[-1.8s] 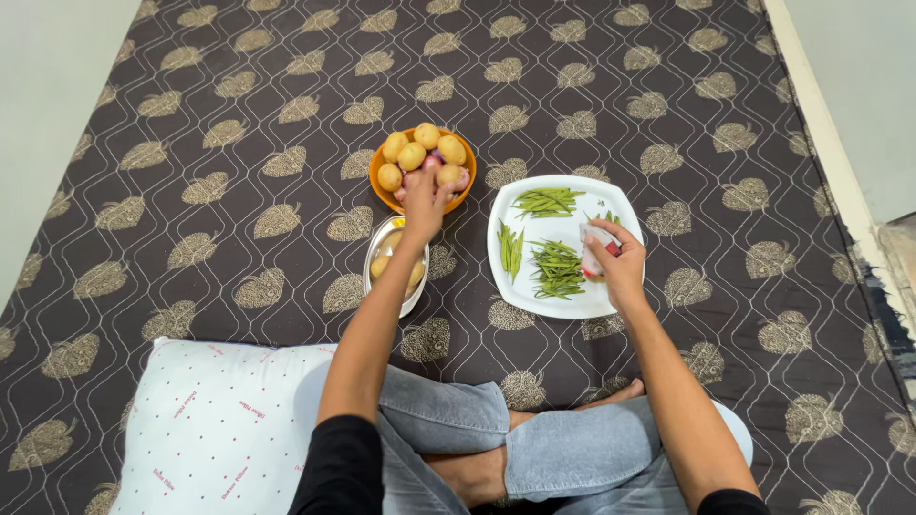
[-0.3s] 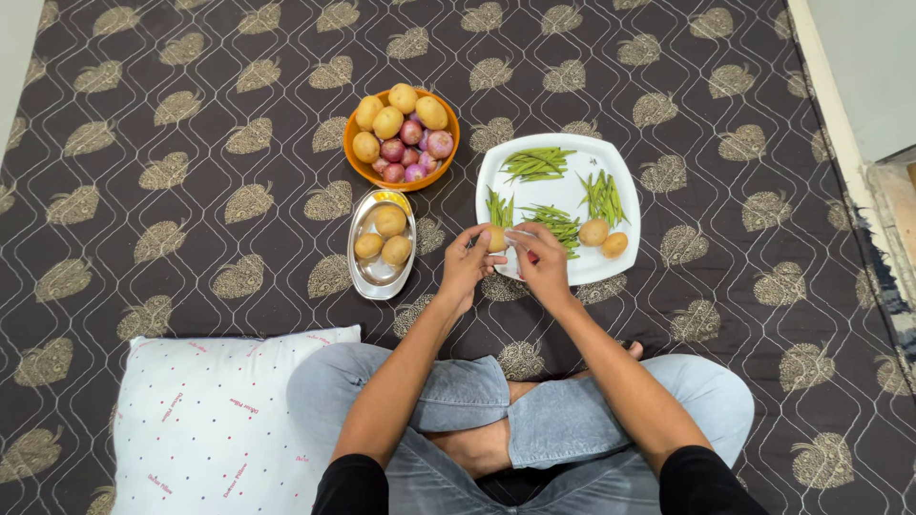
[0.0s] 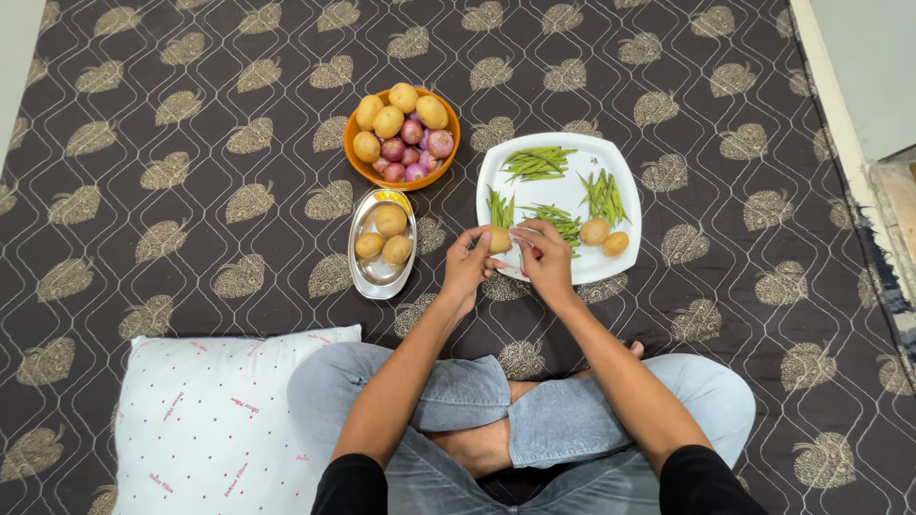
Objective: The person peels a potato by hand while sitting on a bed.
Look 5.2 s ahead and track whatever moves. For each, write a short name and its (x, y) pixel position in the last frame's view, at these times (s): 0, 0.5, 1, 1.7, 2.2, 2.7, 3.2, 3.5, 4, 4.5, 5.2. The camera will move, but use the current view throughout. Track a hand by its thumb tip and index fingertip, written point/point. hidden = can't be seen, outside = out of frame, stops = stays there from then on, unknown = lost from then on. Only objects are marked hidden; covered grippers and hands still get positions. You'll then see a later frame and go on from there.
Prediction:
left hand: (487, 235)/(493, 230) (490, 235)/(497, 232) (490, 234)/(495, 234) (497, 236)/(499, 226) (505, 243)/(505, 223) (500, 238)/(503, 219) (511, 251)/(504, 226) stops

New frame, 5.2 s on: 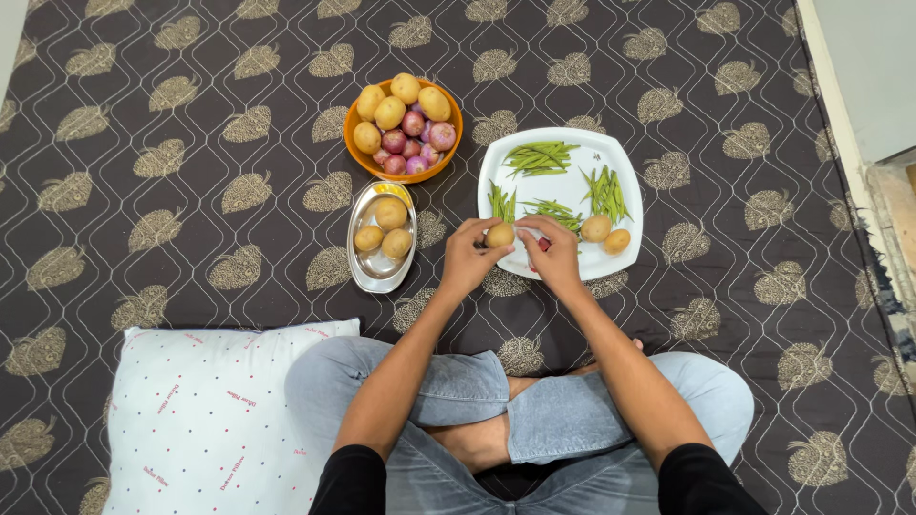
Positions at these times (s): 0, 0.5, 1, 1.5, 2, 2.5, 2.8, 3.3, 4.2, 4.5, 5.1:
small yellow potato: (499, 236) (507, 225) (503, 222) (508, 227) (501, 218) (502, 226) (502, 226) (502, 231) (505, 239) (499, 239) (498, 243)
left hand: (511, 249)/(499, 221) (509, 240)/(506, 208) (507, 241)/(502, 206) (514, 242)/(512, 214) (505, 228)/(508, 213) (509, 238)/(504, 211) (510, 238)/(508, 214) (510, 238)/(505, 218) (521, 255)/(506, 223) (517, 251)/(502, 222) (510, 255)/(498, 229)

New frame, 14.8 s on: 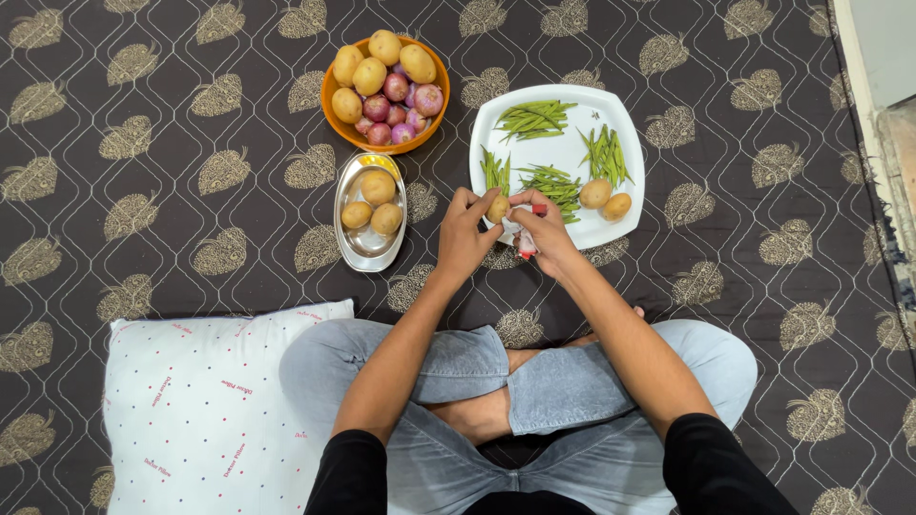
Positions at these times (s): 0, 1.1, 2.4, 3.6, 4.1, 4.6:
red and white peeler: (525, 229) (513, 220) (504, 227) (513, 217) (504, 227) (516, 212)
left hand: (499, 228)/(499, 188) (500, 220)/(490, 188) (494, 226)/(487, 195) (486, 197)/(485, 186) stops
right hand: (510, 211)/(512, 204) (504, 216)/(499, 202) (509, 230)/(489, 210) (510, 222)/(499, 202) (510, 233)/(491, 209) (519, 214)/(504, 190)

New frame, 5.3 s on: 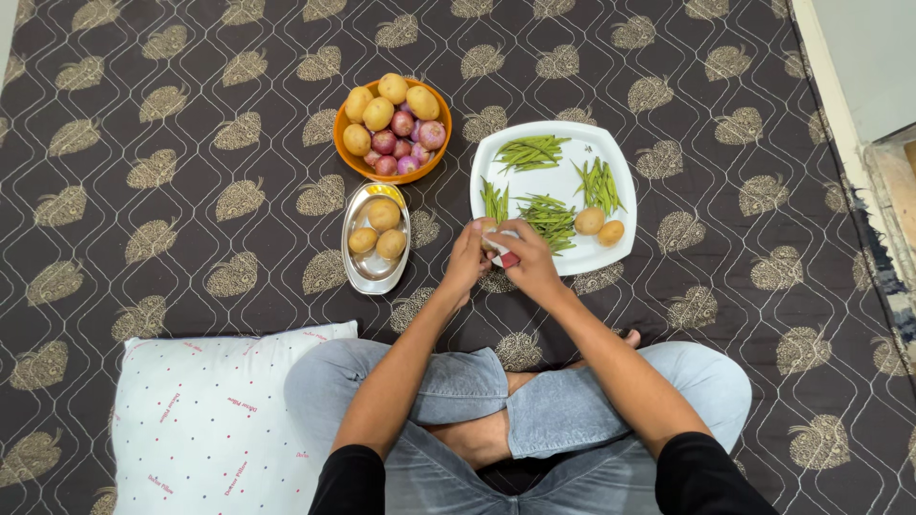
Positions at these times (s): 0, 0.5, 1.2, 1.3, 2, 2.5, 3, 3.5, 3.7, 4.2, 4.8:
red and white peeler: (502, 252) (512, 246) (514, 246) (513, 246) (514, 247) (519, 244) (509, 249) (511, 249) (524, 239) stops
right hand: (509, 258)/(488, 235) (510, 246)/(497, 227) (507, 240)/(503, 223) (504, 238)/(501, 223) (519, 250)/(501, 227) (515, 243)/(505, 222) (504, 245)/(495, 229) (503, 243)/(497, 229) (512, 227)/(511, 215) (517, 238)/(505, 219) (508, 234)/(506, 218)

